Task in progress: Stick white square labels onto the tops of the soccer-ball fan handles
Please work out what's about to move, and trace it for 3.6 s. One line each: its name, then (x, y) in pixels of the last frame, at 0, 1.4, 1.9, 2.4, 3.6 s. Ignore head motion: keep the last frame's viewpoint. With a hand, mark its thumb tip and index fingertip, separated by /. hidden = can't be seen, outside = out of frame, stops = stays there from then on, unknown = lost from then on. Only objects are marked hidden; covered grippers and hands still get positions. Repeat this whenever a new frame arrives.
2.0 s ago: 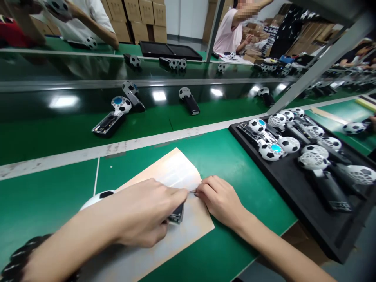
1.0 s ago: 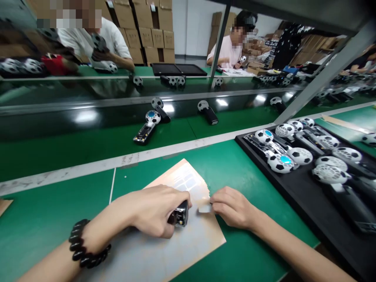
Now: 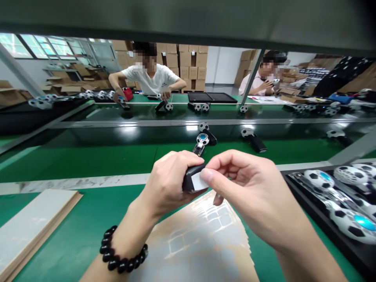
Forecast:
soccer-ball fan with black handle: (191, 179) (193, 178) (212, 165) (184, 137) (238, 141)
soccer-ball fan with black handle: (207, 132) (207, 132) (207, 132) (233, 127) (268, 180)
soccer-ball fan with black handle: (200, 145) (200, 145) (200, 145) (200, 145) (178, 137)
white square label: (200, 181) (194, 178) (198, 170) hidden hidden
left hand: (213, 181)/(203, 166) (210, 180)/(203, 166) (211, 185)/(209, 162) (192, 153)/(193, 158) (154, 110)/(164, 108)
right hand: (202, 174)/(205, 180) (225, 157)/(222, 163) (209, 150)/(207, 151) (232, 131)/(233, 130) (269, 188)/(263, 179)

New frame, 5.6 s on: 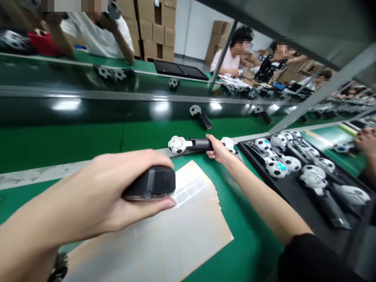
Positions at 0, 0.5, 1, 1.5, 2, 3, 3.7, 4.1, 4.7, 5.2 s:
soccer-ball fan with black handle: (148, 184) (138, 238) (139, 243) (174, 189) (167, 172) (170, 179) (166, 181) (150, 165) (173, 142) (173, 119)
soccer-ball fan with black handle: hidden hidden hidden hidden hidden hidden (75, 105) (75, 105) (75, 105) (108, 104)
white square label: hidden hidden (206, 208) (220, 187) (180, 173) (171, 180) (165, 180) (152, 164) (174, 141) hidden
left hand: (174, 203)/(171, 173) (188, 246)/(195, 222) (183, 247)/(194, 222) (196, 205)/(191, 184) (193, 177)/(185, 157) (192, 188)/(183, 162) (193, 189)/(178, 162) (173, 170)/(162, 147) (181, 148)/(178, 133) (130, 120)/(119, 116)
right hand: (197, 140)/(199, 139) (210, 199)/(209, 202) (209, 207)/(204, 207) (221, 185)/(220, 179) (183, 165)/(188, 174) (168, 164)/(172, 157) (176, 151)/(161, 154) (176, 165)/(156, 169) (160, 153)/(156, 127) (174, 130)/(172, 123)

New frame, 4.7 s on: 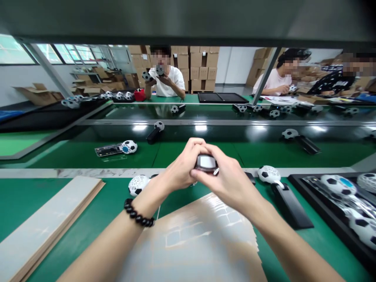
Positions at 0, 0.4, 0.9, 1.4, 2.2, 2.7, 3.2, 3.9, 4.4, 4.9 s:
soccer-ball fan with black handle: (205, 164) (208, 141) (320, 151) stops
soccer-ball fan with black handle: (156, 132) (163, 129) (170, 129) (175, 139) (202, 192) (204, 193) (203, 193) (199, 188) stops
white square label: hidden hidden hidden (243, 269) (218, 201) (215, 200) (214, 198) (211, 197) (209, 194) (209, 195)
left hand: (212, 169)/(211, 156) (176, 140)/(170, 136) (174, 134)/(172, 126) unknown
right hand: (195, 171)/(194, 149) (209, 151)/(208, 144) (252, 246)/(248, 249) (249, 270)/(247, 278) (219, 194)/(223, 203) (216, 192)/(219, 201) (216, 192)/(219, 199) (212, 191)/(220, 198) (211, 189)/(217, 195) (211, 189)/(216, 196)

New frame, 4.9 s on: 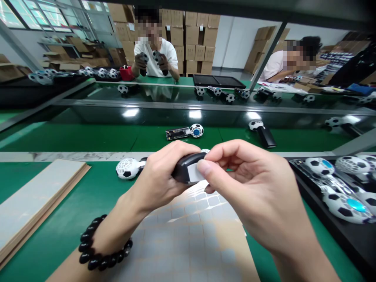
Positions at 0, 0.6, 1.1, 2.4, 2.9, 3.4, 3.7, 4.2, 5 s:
soccer-ball fan with black handle: (188, 168) (189, 169) (192, 172) hidden hidden (226, 122) stops
soccer-ball fan with black handle: (185, 132) (185, 132) (185, 132) (212, 125) (186, 143) (202, 157) (203, 162) (204, 158) (203, 163)
white square label: hidden hidden hidden hidden hidden (253, 230) (221, 165) (212, 159) (208, 164)
left hand: (203, 170)/(201, 159) (201, 169)/(202, 161) (207, 175)/(206, 164) (220, 122)/(211, 110) (193, 115)/(184, 111) (232, 173)/(215, 148) (230, 173)/(219, 152) (226, 168)/(217, 147) (230, 176)/(222, 153)
right hand: (199, 166)/(204, 172) (198, 167)/(201, 171) (198, 158)/(202, 147) (239, 250)/(232, 246) unknown

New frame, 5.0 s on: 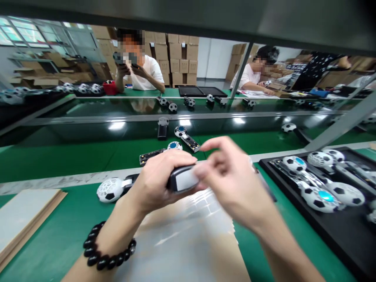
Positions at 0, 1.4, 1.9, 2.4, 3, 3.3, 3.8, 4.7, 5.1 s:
soccer-ball fan with black handle: (183, 179) hidden (191, 145) stops
soccer-ball fan with black handle: (162, 152) (149, 137) hidden hidden outside (148, 279) (152, 269) (168, 208) (170, 206)
soccer-ball fan with black handle: (163, 128) (178, 126) (128, 215) (123, 210) stops
white square label: hidden hidden hidden hidden outside (224, 267) (232, 269) (176, 216) (176, 215)
left hand: (207, 189)/(199, 168) (158, 139)/(144, 118) unknown
right hand: (184, 163)/(196, 160) (167, 132)/(169, 128) (155, 220)/(147, 227) (232, 278)/(228, 280) outside (231, 269)/(228, 274) (237, 257)/(242, 275) (177, 205)/(182, 212) (178, 204)/(183, 219)

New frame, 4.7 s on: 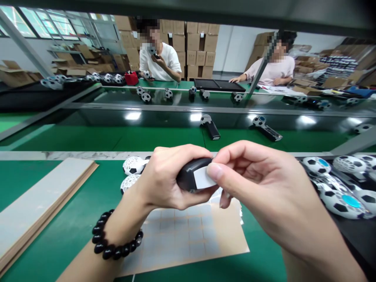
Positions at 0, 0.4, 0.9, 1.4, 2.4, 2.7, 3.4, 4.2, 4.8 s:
soccer-ball fan with black handle: hidden hidden hidden (216, 160) (209, 157) (214, 160) (211, 162) (209, 160) (204, 149)
soccer-ball fan with black handle: (193, 175) (193, 175) (191, 175) (181, 126) (196, 127) (207, 128) stops
white square label: (204, 178) (204, 176) (194, 177) hidden hidden hidden hidden hidden hidden
white square label: hidden hidden hidden hidden hidden hidden (233, 168) (219, 161) (208, 148)
left hand: (209, 180)/(215, 166) (213, 180)/(214, 165) (216, 193)/(216, 135) (184, 139)/(183, 133) (231, 161)/(215, 152) (235, 173)/(218, 156) (222, 168)/(218, 153) (213, 158)/(216, 151) (213, 170)/(211, 140)
right hand: (204, 170)/(210, 174) (205, 169)/(212, 178) (196, 158)/(203, 163) (225, 164)/(227, 156) (220, 247)/(217, 248) (220, 248)/(216, 247) (239, 161)/(247, 170) (224, 151)/(230, 162) (235, 145)/(232, 154)

